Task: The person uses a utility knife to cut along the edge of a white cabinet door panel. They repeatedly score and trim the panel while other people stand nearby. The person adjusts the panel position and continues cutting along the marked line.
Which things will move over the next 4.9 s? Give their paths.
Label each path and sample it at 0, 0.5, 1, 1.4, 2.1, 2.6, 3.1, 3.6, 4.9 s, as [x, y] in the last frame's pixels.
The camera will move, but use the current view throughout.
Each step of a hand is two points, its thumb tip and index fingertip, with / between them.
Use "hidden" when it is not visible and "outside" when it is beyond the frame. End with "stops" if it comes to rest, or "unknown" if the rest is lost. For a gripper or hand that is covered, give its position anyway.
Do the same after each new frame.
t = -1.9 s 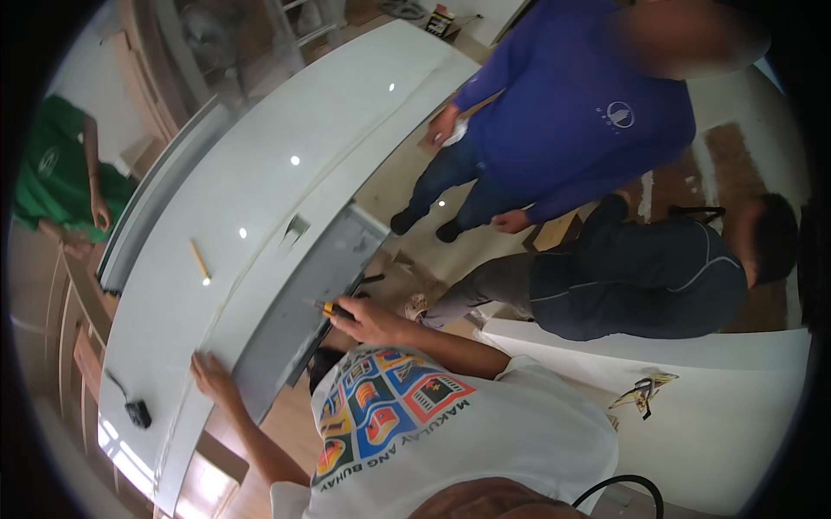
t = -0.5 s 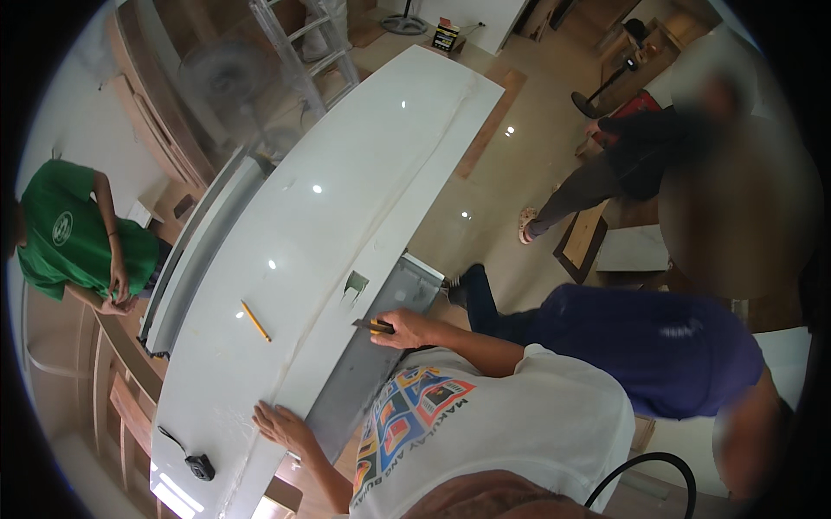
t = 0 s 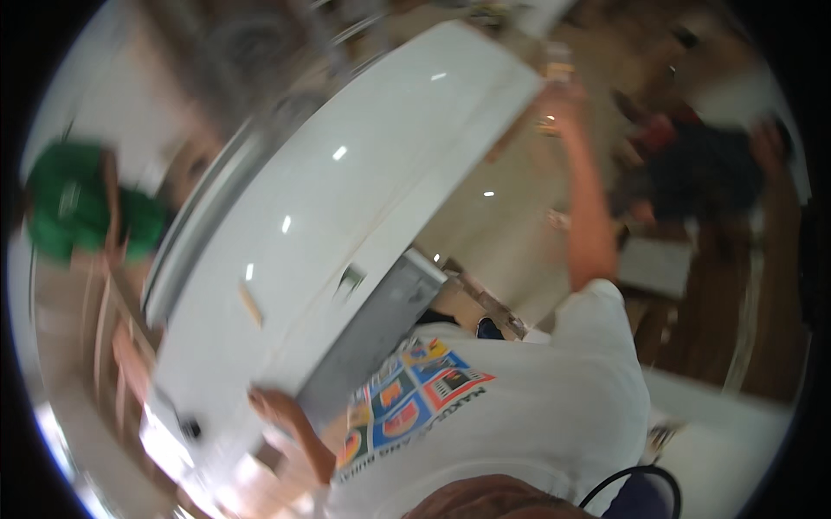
yellow and black utility knife: [556, 88] [350, 230] [376, 242] [355, 296] [323, 331] [316, 340] [320, 343] stops
left hand: [266, 394]/[250, 389] [294, 368]/[275, 366] [356, 316]/[348, 305] [275, 359]/[264, 357] [291, 353]/[278, 356] [296, 358]/[282, 359] [298, 357]/[289, 361] stops
right hand: [540, 78]/[549, 74] [345, 237]/[349, 241] [365, 248]/[378, 245] [354, 304]/[358, 292] [325, 337]/[327, 326] [321, 344]/[320, 334] [325, 343]/[324, 336] [326, 343]/[324, 333] [327, 335]/[327, 331]

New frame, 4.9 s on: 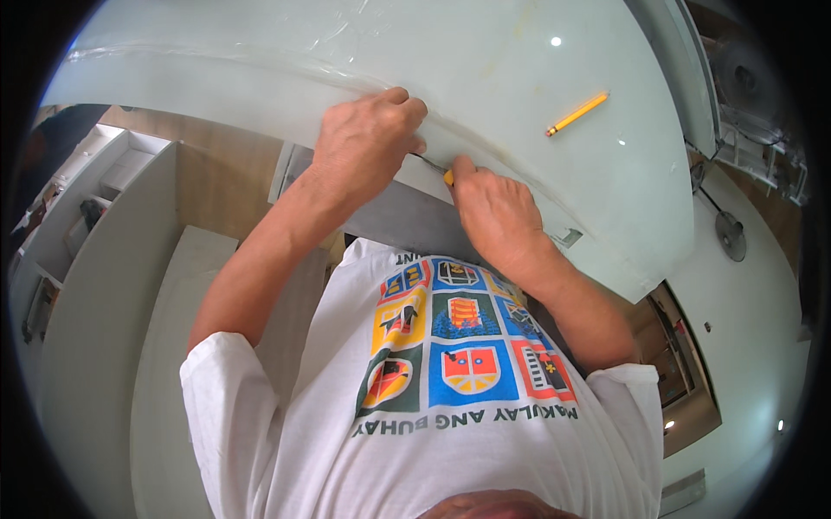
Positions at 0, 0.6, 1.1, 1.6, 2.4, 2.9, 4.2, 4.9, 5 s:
yellow and black utility knife: [449, 176] [451, 149] [444, 134] [440, 132] [441, 133] [436, 138] [439, 165] stops
left hand: [411, 139]/[398, 132] [423, 129]/[413, 104] [307, 18]/outside [387, 99]/[367, 80] [399, 122]/[377, 104] [395, 119]/[364, 94] [398, 138]/[378, 124] [397, 142]/[382, 132] [395, 144]/[380, 132]
right hand: [463, 185]/[470, 183] [455, 159]/[467, 156] [446, 149]/[463, 142] [442, 144]/[458, 138] [445, 147]/[460, 139] [438, 149]/[454, 145] [441, 176]/[456, 171] stops

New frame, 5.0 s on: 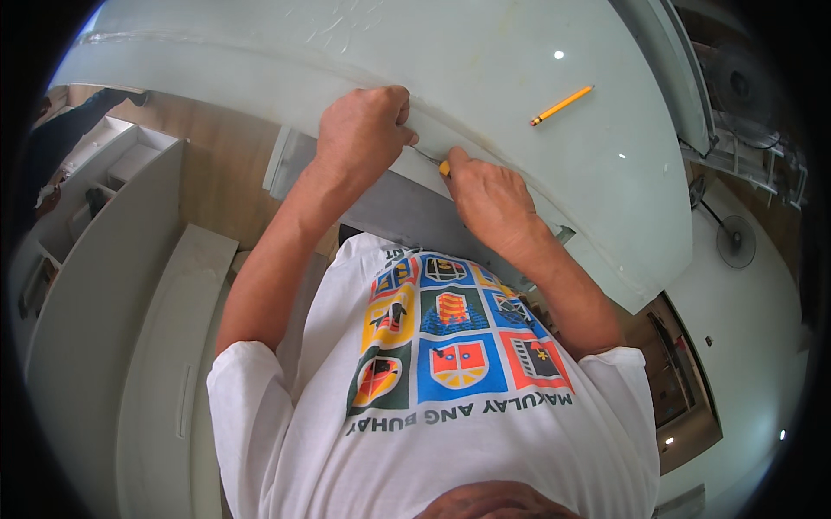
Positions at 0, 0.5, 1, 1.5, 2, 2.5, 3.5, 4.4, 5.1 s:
yellow and black utility knife: [444, 167] [452, 149] [432, 86] [514, 146] [545, 175] [561, 186] [547, 177] [554, 177] [562, 186]
left hand: [404, 140]/[390, 127] [417, 130]/[401, 109] [406, 85]/[390, 62] [399, 78]/[377, 63] unknown
right hand: [453, 178]/[464, 174] [459, 161]/[467, 154] [442, 105]/[458, 94] [496, 159]/[514, 158] [526, 179]/[541, 177] [545, 178]/[547, 181] [537, 180]/[533, 178] [539, 171]/[540, 176] [546, 180]/[546, 183]

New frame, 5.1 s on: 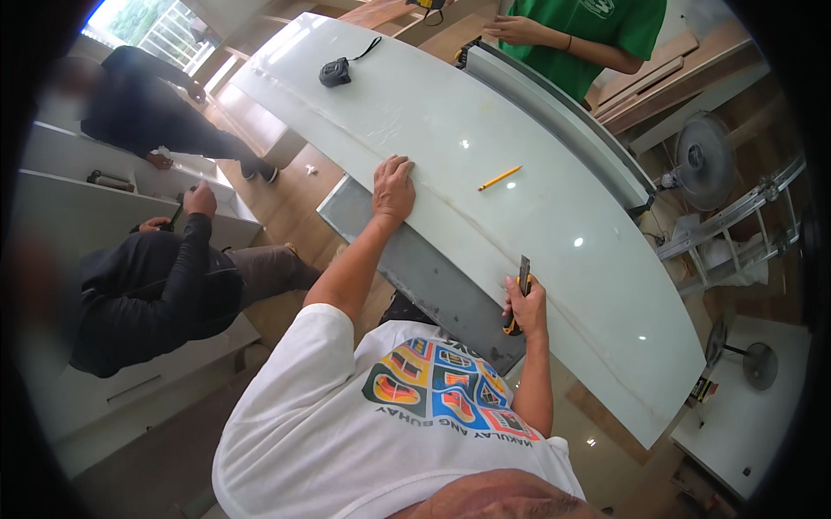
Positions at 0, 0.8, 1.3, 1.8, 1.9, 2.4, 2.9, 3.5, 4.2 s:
yellow and black utility knife: [523, 287] [528, 279] [531, 280] [532, 281] [532, 283] [549, 294] [553, 299] [550, 297] [532, 285]
left hand: [405, 179]/[410, 164] [408, 172]/[414, 159] [412, 171]/[416, 160] [412, 172]/[417, 161] [413, 173]/[418, 162] [382, 160]/[375, 147] [206, 176]/[199, 182] [417, 173]/[412, 166] [431, 180]/[418, 166]
right hand: [507, 277]/[511, 287] [513, 269]/[517, 281] [515, 271]/[518, 281] [516, 271]/[520, 281] [516, 271]/[520, 282] [537, 277]/[538, 291] [552, 281]/[548, 301] [543, 277]/[541, 297] [521, 272]/[521, 286]

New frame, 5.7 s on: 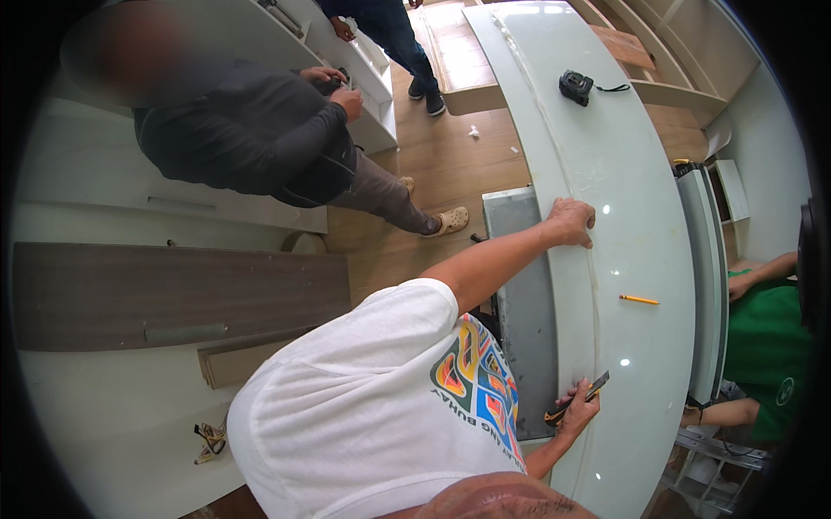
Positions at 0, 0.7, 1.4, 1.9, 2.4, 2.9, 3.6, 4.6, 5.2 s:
yellow and black utility knife: [586, 394] [586, 394] [584, 395] [584, 374] [573, 311] [565, 316] [567, 316] [565, 314] [562, 302]
black tape measure: [575, 87] [575, 87] [575, 87] hidden hidden hidden hidden hidden [600, 91]
left hand: [585, 247]/[586, 228] [584, 248]/[583, 229] [584, 246]/[582, 226] [575, 232]/[573, 218] [568, 267]/[574, 246] [565, 282]/[566, 261] [565, 285]/[564, 266] [566, 285]/[565, 267] [597, 114]/[582, 80]
right hand: [586, 378]/[578, 387] [585, 378]/[577, 386] [583, 380]/[574, 386] [586, 368]/[576, 374] [568, 315]/[573, 321] [562, 318]/[569, 324] [564, 322]/[572, 326] [569, 327]/[571, 328] [557, 311]/[566, 315]

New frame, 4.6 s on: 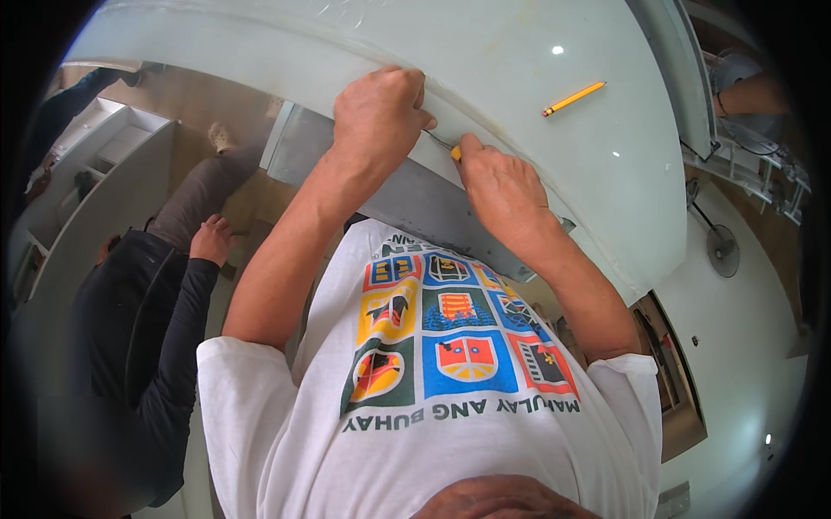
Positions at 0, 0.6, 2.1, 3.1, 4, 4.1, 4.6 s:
yellow and black utility knife: [456, 153] [440, 142] [431, 120] [426, 138] [440, 165] [437, 165] [434, 171]
right hand: [473, 165]/[476, 163] [443, 157]/[459, 150] [433, 134]/[448, 126] [437, 154]/[447, 150] [443, 179]/[458, 172] [443, 180]/[457, 173] [443, 186]/[455, 180]

